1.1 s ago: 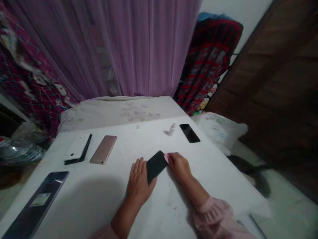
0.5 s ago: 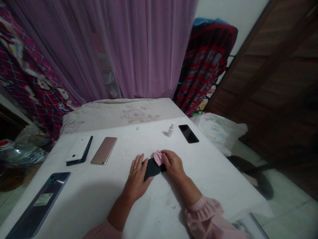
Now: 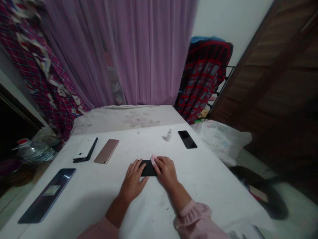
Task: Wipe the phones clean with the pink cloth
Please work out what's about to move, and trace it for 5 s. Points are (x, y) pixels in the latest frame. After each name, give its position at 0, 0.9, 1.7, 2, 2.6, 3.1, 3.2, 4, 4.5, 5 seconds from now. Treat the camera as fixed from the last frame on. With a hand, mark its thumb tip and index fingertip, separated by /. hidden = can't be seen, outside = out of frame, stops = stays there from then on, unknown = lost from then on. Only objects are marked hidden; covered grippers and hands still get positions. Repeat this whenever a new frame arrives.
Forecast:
pink cloth: (154, 161) (163, 168) (164, 167) (155, 165) (156, 164) (158, 165) (151, 162) (149, 161) (147, 159) (160, 163)
left hand: (145, 175)/(146, 164) (161, 173)/(163, 164) (162, 170)/(167, 165) (152, 168)/(158, 163) (152, 166)/(157, 162) (155, 167)/(159, 162) (149, 165)/(153, 160) (148, 164)/(151, 160) (144, 161)/(147, 158) (157, 165)/(161, 160)
right hand: (155, 164)/(153, 161) (170, 173)/(165, 159) (163, 178)/(162, 160) stops

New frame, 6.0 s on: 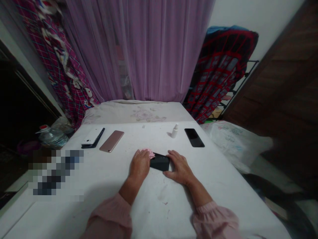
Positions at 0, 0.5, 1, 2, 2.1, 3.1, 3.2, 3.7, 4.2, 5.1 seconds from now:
pink cloth: (150, 154) (152, 158) (144, 166) (147, 155) (148, 153) (154, 161) (154, 158) (160, 164) (166, 162) (166, 163)
left hand: (148, 156)/(152, 152) (151, 162)/(155, 157) (143, 171)/(147, 165) (145, 157)/(149, 155) (145, 155)/(150, 152) (151, 165)/(156, 161) (153, 161)/(158, 156) (156, 168)/(162, 162) (162, 163)/(167, 160) (163, 166)/(168, 163)

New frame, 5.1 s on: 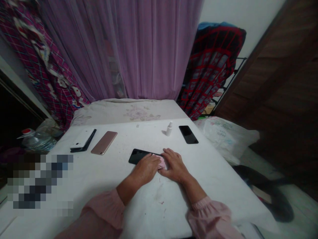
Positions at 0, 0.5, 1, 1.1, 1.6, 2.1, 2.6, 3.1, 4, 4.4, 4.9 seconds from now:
pink cloth: (161, 162) (162, 163) (158, 166) (158, 165) (153, 167) (145, 157) (154, 162) (141, 160) (140, 148) (156, 153) (147, 159)
left hand: (158, 165)/(163, 162) (158, 167)/(163, 164) (155, 171)/(162, 168) (155, 169)/(161, 167) (148, 172)/(155, 168) (142, 160)/(147, 156) (153, 167)/(158, 161) (138, 165)/(145, 158) (137, 148)/(141, 145) (153, 154)/(157, 149) (145, 162)/(148, 150)
right hand: (160, 171)/(160, 155) (160, 171)/(160, 156) (158, 171)/(160, 155) (159, 171)/(160, 155) (160, 171)/(160, 155) (157, 166)/(158, 150) (156, 165)/(158, 150) (156, 165)/(157, 149) (157, 164)/(158, 149) (157, 164)/(158, 149) (159, 162)/(158, 147)

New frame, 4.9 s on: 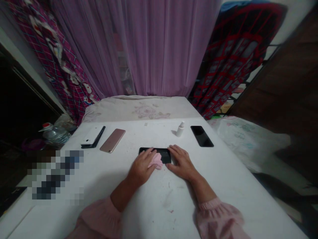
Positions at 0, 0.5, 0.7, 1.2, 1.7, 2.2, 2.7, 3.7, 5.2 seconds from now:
pink cloth: (156, 161) (151, 162) (161, 155) (160, 153) (160, 152) (160, 148) (166, 148) (167, 148) (168, 159)
left hand: (154, 163)/(157, 151) (146, 163)/(147, 153) (145, 165)/(147, 152) (146, 163)/(146, 149) stops
right hand: (168, 164)/(167, 148) (154, 164)/(151, 160) (165, 155)/(161, 154) (162, 157)/(160, 153) (160, 152)/(160, 152) (162, 149)/(162, 150) (167, 148)/(167, 150) (169, 147)/(168, 149) (169, 160)/(167, 160)

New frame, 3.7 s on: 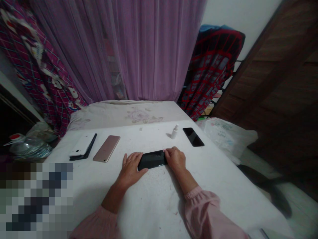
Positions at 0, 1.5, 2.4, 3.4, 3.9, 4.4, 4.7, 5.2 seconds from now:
black smartphone: (152, 160) (153, 159) (152, 159) (150, 161) (151, 160) (153, 161) (152, 164) (156, 166)
pink cloth: (164, 151) (166, 162) (154, 164) (154, 154) (162, 153) (165, 163) (165, 159) (152, 151)
left hand: (144, 168)/(144, 154) (143, 167)/(144, 154) (144, 167)/(144, 154) (145, 169)/(144, 154) (145, 168)/(145, 154) (146, 170)/(145, 156) (147, 176)/(145, 162) (152, 173)/(153, 163)
right hand: (166, 150)/(165, 152) (167, 163)/(165, 163) (155, 166)/(153, 166) (156, 154)/(154, 154) (163, 153)/(161, 153) (167, 164)/(164, 162) (167, 159)/(165, 158) (154, 151)/(152, 151)

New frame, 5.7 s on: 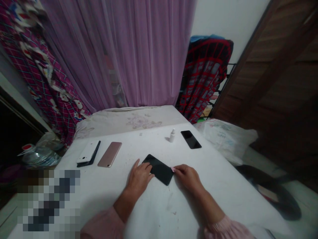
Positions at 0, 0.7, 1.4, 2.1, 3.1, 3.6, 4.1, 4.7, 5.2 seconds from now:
pink cloth: (173, 169) (166, 154) (168, 158) (167, 169) (161, 170) (164, 159) (168, 164) (167, 165) (162, 158)
left hand: (152, 173)/(154, 169) (153, 176)/(152, 161) stops
right hand: (174, 169)/(172, 169) (168, 153)/(167, 155) (168, 157)/(167, 158) (170, 168)/(166, 168) (162, 170)/(159, 171) (166, 159)/(162, 158) (170, 165)/(165, 163) (169, 166)/(165, 165) (164, 163)/(159, 159)

